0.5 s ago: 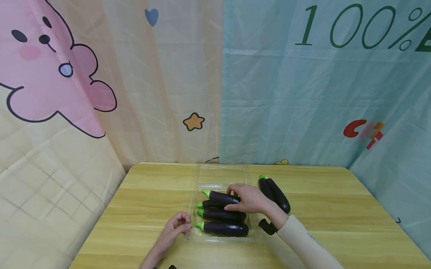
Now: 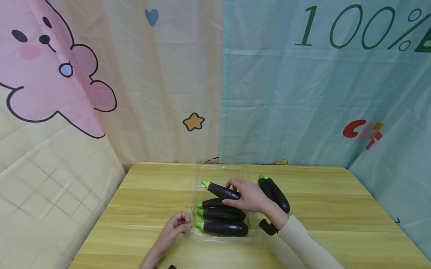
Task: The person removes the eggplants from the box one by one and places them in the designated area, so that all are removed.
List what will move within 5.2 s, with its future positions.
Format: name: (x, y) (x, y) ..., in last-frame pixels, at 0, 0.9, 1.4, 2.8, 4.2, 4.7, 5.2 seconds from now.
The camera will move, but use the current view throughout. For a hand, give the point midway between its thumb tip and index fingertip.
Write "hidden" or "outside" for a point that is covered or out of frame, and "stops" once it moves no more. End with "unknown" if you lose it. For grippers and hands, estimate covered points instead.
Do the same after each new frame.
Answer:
purple eggplant with green stem: (224, 192) (226, 191) (229, 189) (242, 179) (262, 175) (272, 176) (279, 176)
right hand: (223, 197) (225, 196) (228, 194) (241, 185) (261, 179) (270, 179) (278, 179)

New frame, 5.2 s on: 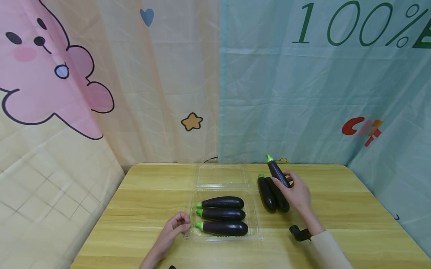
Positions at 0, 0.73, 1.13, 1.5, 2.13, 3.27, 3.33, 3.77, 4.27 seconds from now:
purple eggplant with green stem: (278, 175) (283, 180) (285, 183) (285, 184) (285, 187) stops
right hand: (277, 178) (283, 182) (284, 183) (284, 185) (286, 187) stops

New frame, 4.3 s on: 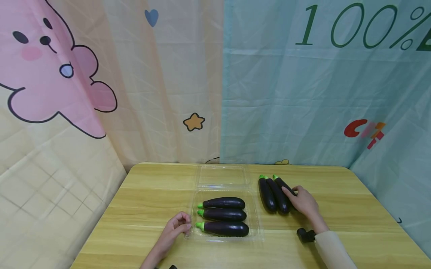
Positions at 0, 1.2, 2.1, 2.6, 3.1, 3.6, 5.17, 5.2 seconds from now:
right hand: (289, 191) (282, 179) (254, 183) (235, 195) (224, 210) (224, 222) (224, 229) (224, 230)

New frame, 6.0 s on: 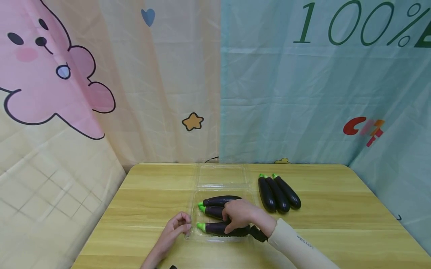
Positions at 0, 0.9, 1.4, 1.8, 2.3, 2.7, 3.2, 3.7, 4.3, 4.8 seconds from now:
purple eggplant with green stem: (226, 229) (227, 229) (227, 227) (226, 226) (225, 224) (223, 222) (223, 220) (222, 216) (223, 211) (224, 206)
right hand: (225, 230) (225, 231) (225, 230) (224, 227) (223, 225) (222, 224) (221, 222) (220, 217) (217, 210) (218, 206)

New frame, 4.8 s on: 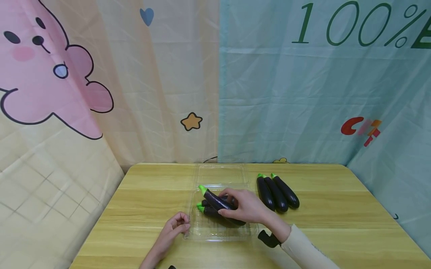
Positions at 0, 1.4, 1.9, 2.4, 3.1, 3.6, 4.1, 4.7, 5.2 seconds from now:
purple eggplant with green stem: (223, 206) (233, 192) (238, 189) (245, 187) (255, 182) (265, 178) (278, 174) (289, 174) (297, 178)
right hand: (217, 206) (228, 189) (235, 187) (242, 184) (253, 178) (264, 174) (276, 171) (287, 170) (295, 170)

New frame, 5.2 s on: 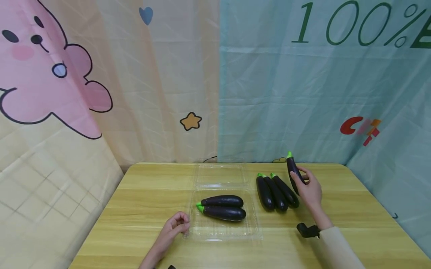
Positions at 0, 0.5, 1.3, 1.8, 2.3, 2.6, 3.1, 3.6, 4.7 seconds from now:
purple eggplant with green stem: (296, 177) (298, 180) (298, 184) (298, 187) stops
right hand: (295, 170) (297, 172) (297, 179) (295, 184) (295, 185) (294, 186) stops

